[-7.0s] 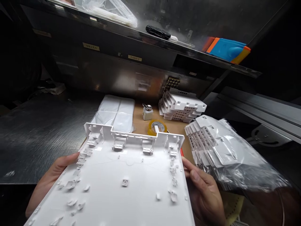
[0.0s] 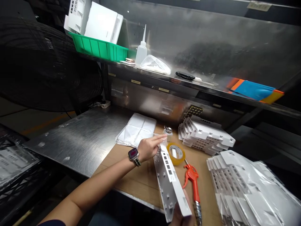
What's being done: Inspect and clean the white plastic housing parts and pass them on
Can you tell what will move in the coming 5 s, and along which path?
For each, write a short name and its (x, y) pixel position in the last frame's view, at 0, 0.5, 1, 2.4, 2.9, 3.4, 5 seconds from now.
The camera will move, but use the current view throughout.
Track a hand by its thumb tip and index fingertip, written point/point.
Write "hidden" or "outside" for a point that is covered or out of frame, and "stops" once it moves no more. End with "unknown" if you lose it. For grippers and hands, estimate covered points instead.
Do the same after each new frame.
white plastic housing: (170, 182) (174, 180) (187, 189) hidden hidden hidden (88, 141)
white plastic housing: hidden hidden hidden hidden hidden (194, 175) (165, 191)
left hand: (157, 147)/(169, 139) (172, 205)/(190, 172) outside unknown

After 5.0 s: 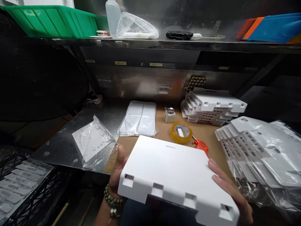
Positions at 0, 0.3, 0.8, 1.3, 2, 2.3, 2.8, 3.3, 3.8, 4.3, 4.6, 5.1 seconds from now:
white plastic housing: (176, 176) (169, 167) (164, 163) (158, 160) (170, 164) (173, 166) (151, 160) (121, 148) (125, 149) (136, 138) (143, 142) (143, 145)
small white wipe: (181, 132) (181, 132) (181, 132) (181, 132) (181, 132) (181, 132) (181, 132) (180, 131) (173, 109) (160, 122) (130, 170) (135, 178)
left hand: (126, 145)/(151, 142) (119, 159)/(140, 153) (109, 156)/(135, 140) (125, 153)/(131, 143) (148, 166)/(150, 165) (147, 166)/(152, 166) (119, 147)/(133, 139) (95, 164)/(106, 131) (106, 153)/(117, 134) (119, 138)/(131, 129) (134, 140)/(133, 124) (136, 145)/(130, 124)

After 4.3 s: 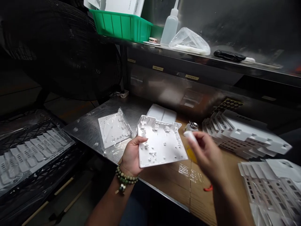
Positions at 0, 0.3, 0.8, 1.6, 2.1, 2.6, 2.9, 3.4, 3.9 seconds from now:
white plastic housing: (161, 143) (169, 151) (170, 153) (159, 154) (155, 159) (158, 178) (163, 179) (169, 177) (184, 183)
small white wipe: (189, 136) (158, 175) (162, 185) (210, 185) (207, 185) (220, 165) (219, 167) (220, 164) (203, 158)
left hand: (148, 139)/(155, 133) (164, 146)/(161, 129) (165, 152)/(158, 128) (133, 154)/(146, 134) (130, 158)/(141, 137) (128, 169)/(135, 143) (134, 174)/(144, 145) (153, 179)/(152, 146) (190, 190)/(180, 150)
right hand: (189, 139)/(190, 135) (165, 183)/(162, 174) (170, 188)/(167, 181) (217, 196)/(215, 187) (215, 195)/(213, 186) (224, 173)/(227, 166) (224, 175)/(224, 169) (224, 170)/(226, 166) (207, 167)/(212, 159)

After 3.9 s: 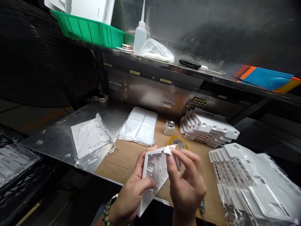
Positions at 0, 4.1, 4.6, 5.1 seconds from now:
white plastic housing: (154, 176) hidden (112, 181) (179, 183)
red air blow gun: hidden (144, 213) (195, 163) (195, 163)
small white wipe: (168, 150) (178, 147) stops
right hand: (170, 158)/(172, 150) (151, 218)/(146, 213) (199, 169)/(204, 164) (208, 195)/(193, 186)

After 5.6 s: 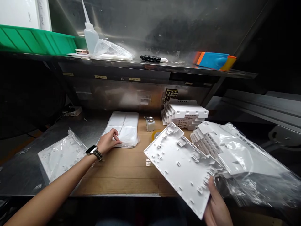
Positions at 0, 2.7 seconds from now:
white plastic housing: (182, 166) (155, 162)
left hand: (122, 141)/(118, 136) (135, 136)/(143, 123)

